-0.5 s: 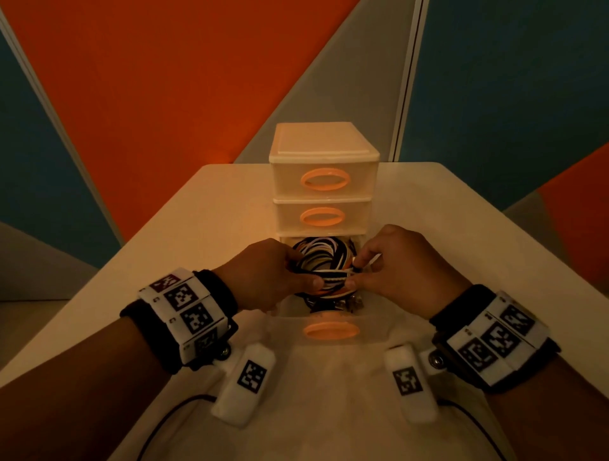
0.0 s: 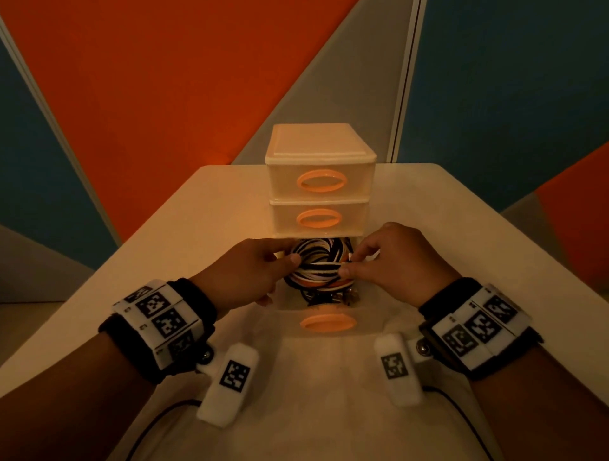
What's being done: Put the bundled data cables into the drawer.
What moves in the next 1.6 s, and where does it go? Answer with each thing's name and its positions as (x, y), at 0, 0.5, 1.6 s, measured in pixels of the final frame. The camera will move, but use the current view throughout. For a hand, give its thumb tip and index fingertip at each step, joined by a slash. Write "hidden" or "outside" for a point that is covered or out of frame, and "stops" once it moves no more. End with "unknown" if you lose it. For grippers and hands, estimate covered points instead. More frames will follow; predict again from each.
coiled bundle of data cables: (320, 265) (318, 260) (322, 247)
translucent plastic drawer with orange handle: (325, 299) (326, 284) (322, 262)
left hand: (300, 252)/(304, 239) (306, 293)/(309, 242) (307, 265)/(313, 255)
right hand: (340, 269)/(353, 266) (335, 262)/(345, 254) (337, 271)/(348, 248)

